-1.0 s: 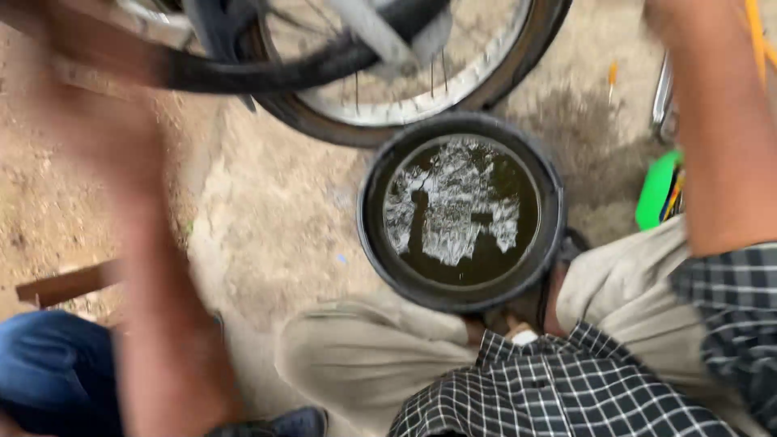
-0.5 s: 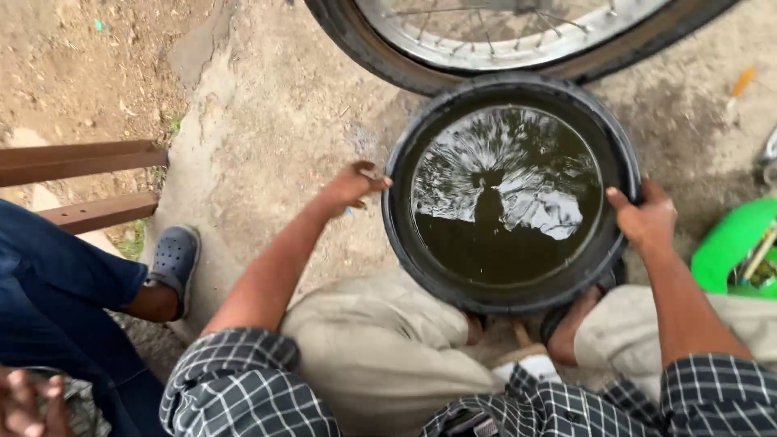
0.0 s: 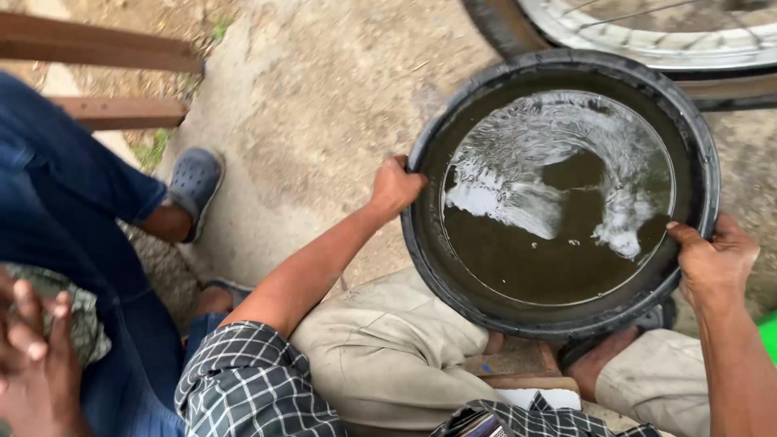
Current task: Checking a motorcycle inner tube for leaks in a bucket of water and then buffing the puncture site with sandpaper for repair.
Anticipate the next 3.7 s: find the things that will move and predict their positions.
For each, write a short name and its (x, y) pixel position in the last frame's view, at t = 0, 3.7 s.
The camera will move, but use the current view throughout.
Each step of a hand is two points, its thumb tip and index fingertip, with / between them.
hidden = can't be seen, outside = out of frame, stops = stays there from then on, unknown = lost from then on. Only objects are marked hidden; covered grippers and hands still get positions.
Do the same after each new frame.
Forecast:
right hand: (671, 228)/(681, 212) outside

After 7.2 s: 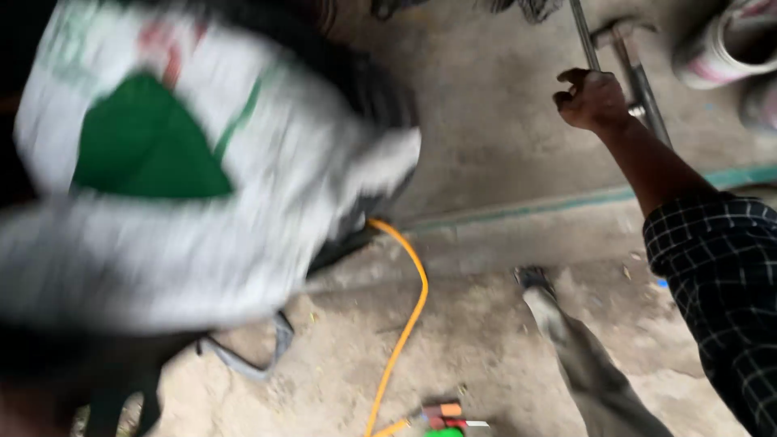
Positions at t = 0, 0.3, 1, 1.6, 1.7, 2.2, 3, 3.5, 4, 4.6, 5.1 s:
grey checked cloth: hidden hidden outside outside outside outside (556, 25) (561, 96) (440, 74) (369, 152) (393, 190)

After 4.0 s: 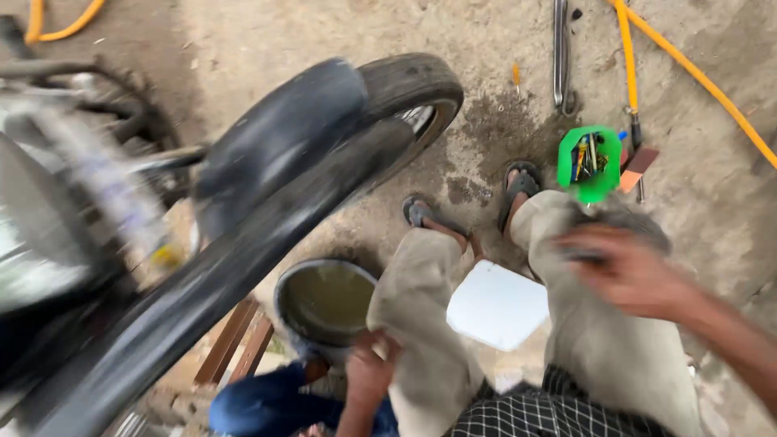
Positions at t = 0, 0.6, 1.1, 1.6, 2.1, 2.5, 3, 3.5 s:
grey checked cloth: (619, 231) (431, 177) (446, 272) (485, 285) (436, 251) (435, 295) (449, 299) (444, 284)
left hand: (404, 357)/(393, 341) (381, 260)/(369, 254) (422, 285)/(395, 280) (455, 266)/(445, 258) (358, 275)/(351, 271) (417, 358)/(414, 357) (436, 308)/(413, 306) (443, 301)/(416, 288)
right hand: (568, 274)/(547, 247) (451, 211)/(427, 207) (448, 255)/(427, 254) (463, 255)/(461, 242) (495, 190)/(485, 176) (523, 190)/(517, 187) (476, 270)/(468, 248) (458, 312)/(440, 297)

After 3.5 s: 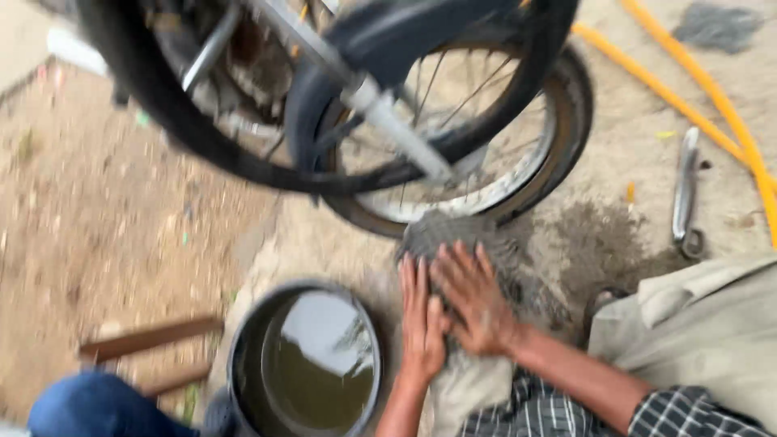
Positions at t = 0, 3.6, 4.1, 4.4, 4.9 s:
black rubber inner tube: (334, 180) (429, 172) (436, 157) (366, 189) (411, 297)
grey checked cloth: (461, 261) (380, 290) stops
left hand: (434, 301)/(411, 264) (188, 151)/(160, 142) (165, 67)/(145, 65) (173, 203)/(144, 186) (345, 305)/(287, 279)

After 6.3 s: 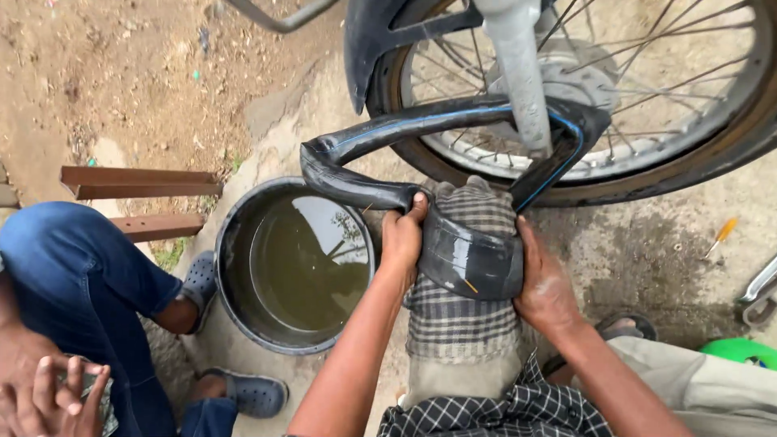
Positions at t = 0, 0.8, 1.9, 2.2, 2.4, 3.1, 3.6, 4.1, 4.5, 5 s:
black rubber inner tube: (464, 255) (468, 262) (461, 260) (442, 247) (455, 240) (463, 230) (440, 229) (440, 230) (438, 231) (452, 231)
grey checked cloth: (464, 313) (464, 313) (494, 336) (497, 314) (489, 315) (580, 358) (468, 324) (467, 323) (468, 316) (491, 303)
left hand: (422, 194)/(429, 206) (415, 203)/(418, 200) (428, 278)/(373, 240) (419, 256)/(401, 223) (421, 243)/(412, 218) (426, 242)/(417, 225) (428, 237)/(416, 223) (426, 236)/(416, 221) (441, 235)/(418, 222) (451, 246)/(428, 225)
right hand: (515, 275)/(524, 220) (536, 268)/(542, 214) (614, 397)/(610, 372) outside/(612, 431) outside/(571, 386) (765, 422)/(767, 375) (502, 295)/(507, 261) (536, 277)/(528, 262) (528, 285)/(498, 259) (507, 318)/(484, 280)

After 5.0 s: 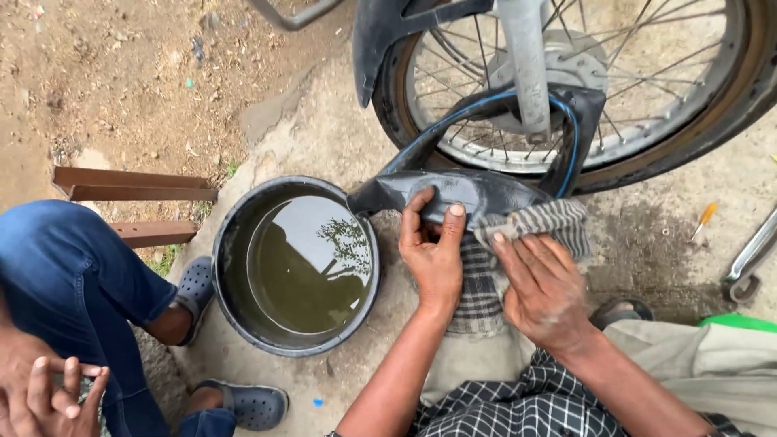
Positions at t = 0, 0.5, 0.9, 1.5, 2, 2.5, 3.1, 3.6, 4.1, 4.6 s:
black rubber inner tube: (461, 197) (461, 197) (452, 183) (456, 188) (462, 195) (448, 173) (463, 187) (463, 189) (464, 188) (473, 201)
grey checked cloth: (510, 249) (504, 260) (506, 230) (494, 245) (496, 270) (503, 230) (497, 259) (501, 264) (494, 256) (512, 270)
left hand: (462, 209)/(438, 193) (466, 212)/(433, 188) (452, 205)/(432, 187) (454, 200)/(432, 180) (451, 199)/(430, 179) (452, 198)/(435, 178) (453, 190)/(431, 172) (455, 194)/(436, 175) (456, 192)/(436, 173) (455, 199)/(437, 179)
right hand: (518, 276)/(497, 237) (528, 267)/(510, 232) (491, 261)/(487, 195) (500, 268)/(522, 203) (561, 250)/(556, 223) (480, 246)/(476, 187) (508, 262)/(529, 218) (521, 220)/(517, 188) (499, 247)/(504, 202) (566, 234)/(567, 201)

